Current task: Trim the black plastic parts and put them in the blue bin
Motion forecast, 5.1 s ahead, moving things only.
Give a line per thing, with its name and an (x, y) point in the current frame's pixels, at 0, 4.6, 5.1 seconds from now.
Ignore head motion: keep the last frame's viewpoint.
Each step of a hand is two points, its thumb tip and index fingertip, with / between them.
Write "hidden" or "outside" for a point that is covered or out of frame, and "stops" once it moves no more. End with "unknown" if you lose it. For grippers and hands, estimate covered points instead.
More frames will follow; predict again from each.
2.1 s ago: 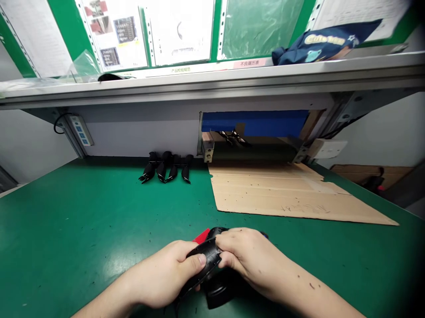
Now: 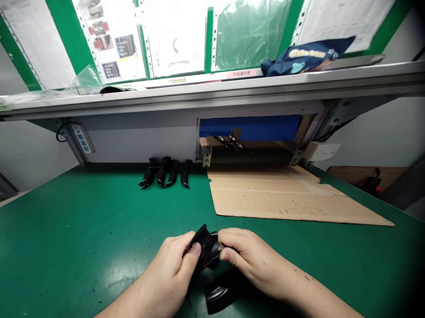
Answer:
curved black plastic shell: (201, 249) (220, 241) (192, 222)
blue utility knife: (216, 238) hidden (294, 246)
left hand: (201, 242)/(204, 261) (226, 249)/(217, 238) (200, 214)/(201, 213)

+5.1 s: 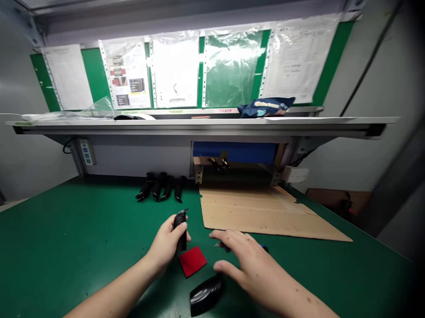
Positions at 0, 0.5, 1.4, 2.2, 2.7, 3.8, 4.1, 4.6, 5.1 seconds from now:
curved black plastic shell: (181, 229) (170, 235) (178, 235) (173, 228) (185, 279) (162, 239) (164, 240) (165, 240) (165, 234)
curved black plastic shell: (207, 295) (207, 295) (207, 295) (207, 295) (190, 262) (183, 246) (185, 244) (185, 246) (185, 238)
blue utility knife: (256, 246) (213, 240) (228, 239) (218, 251) (213, 258) (233, 239) (206, 241) (207, 242) (219, 245)
left hand: (187, 222)/(189, 222) (175, 230)/(170, 218) (185, 242)/(172, 225) (178, 229)/(170, 219) (204, 262)/(205, 260) (178, 236)/(180, 225) (178, 234)/(179, 224) (179, 233)/(179, 225) (179, 231)/(179, 222)
right hand: (216, 260)/(210, 236) (187, 259)/(190, 243) (195, 244)/(199, 249) (199, 275)/(211, 265) (207, 257)/(197, 260) (198, 248)/(207, 255) (205, 244)/(207, 254) (207, 246)/(206, 255) (199, 251)/(205, 240)

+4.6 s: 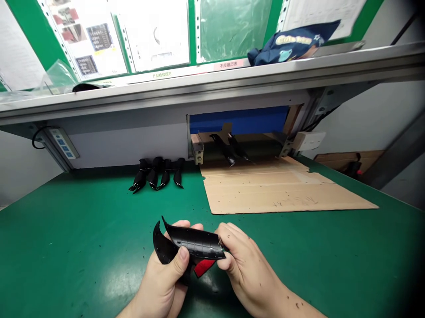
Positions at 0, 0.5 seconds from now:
curved black plastic shell: (166, 250) (165, 240)
curved black plastic shell: (193, 242) (190, 233)
blue utility knife: (223, 246) (243, 251)
right hand: (227, 261)/(222, 258) (215, 264)/(221, 244)

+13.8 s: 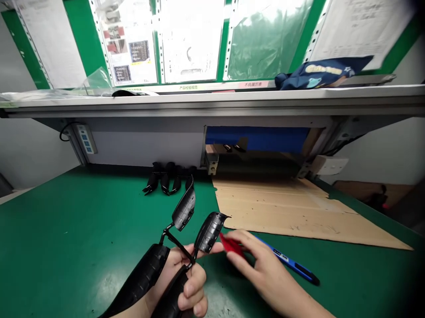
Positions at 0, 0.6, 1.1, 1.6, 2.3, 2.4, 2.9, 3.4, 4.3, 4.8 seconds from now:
red square pad: (232, 246) (246, 248) (248, 245) (254, 245) (225, 265) (226, 261) (232, 248) (245, 240) (241, 249) (243, 259)
black plastic parts joined on a sprue: (179, 245) (187, 251) (189, 255) (187, 260) (200, 263) (199, 263) (198, 261) (198, 262) (202, 269) (205, 274)
left hand: (194, 243)/(224, 249) (198, 249)/(221, 248) (204, 258)/(234, 268) (203, 261)/(235, 265) (208, 260)/(216, 291) (208, 259)/(220, 277) (207, 263)/(224, 265) (206, 259)/(224, 266) (211, 260)/(228, 265) (210, 257)/(225, 260)
right hand: (230, 251)/(222, 241) (260, 235)/(241, 233) (253, 258)/(246, 237) (260, 260)/(254, 237) (232, 278)/(216, 259) (232, 275)/(215, 258) (234, 272)/(218, 256) (246, 249)/(235, 234) (243, 252)/(230, 241) (242, 254)/(228, 244)

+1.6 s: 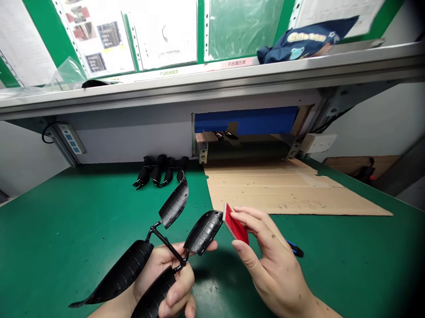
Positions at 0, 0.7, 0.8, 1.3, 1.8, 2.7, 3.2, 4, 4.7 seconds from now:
red square pad: (236, 224) (209, 246) (211, 242) (216, 230) (229, 221) (224, 230) (224, 238) (216, 253) (227, 262)
black plastic parts joined on a sprue: (167, 245) (182, 247) (182, 247) (182, 245) (182, 246) (185, 252) (188, 256) (214, 282) hidden
left hand: (187, 244)/(216, 245) (193, 243)/(200, 270) (192, 242)/(204, 258) (192, 246)/(209, 246) (191, 242)/(209, 247) (195, 243)/(214, 246) (194, 240)/(210, 242) (207, 294)/(196, 230) outside/(167, 311)
right hand: (238, 238)/(233, 217) (214, 257)/(198, 241) (214, 255)/(197, 241) (217, 251)/(200, 238) (228, 229)/(218, 216) (225, 232)/(212, 223) (223, 234)/(211, 226) (216, 288)/(211, 247) unknown

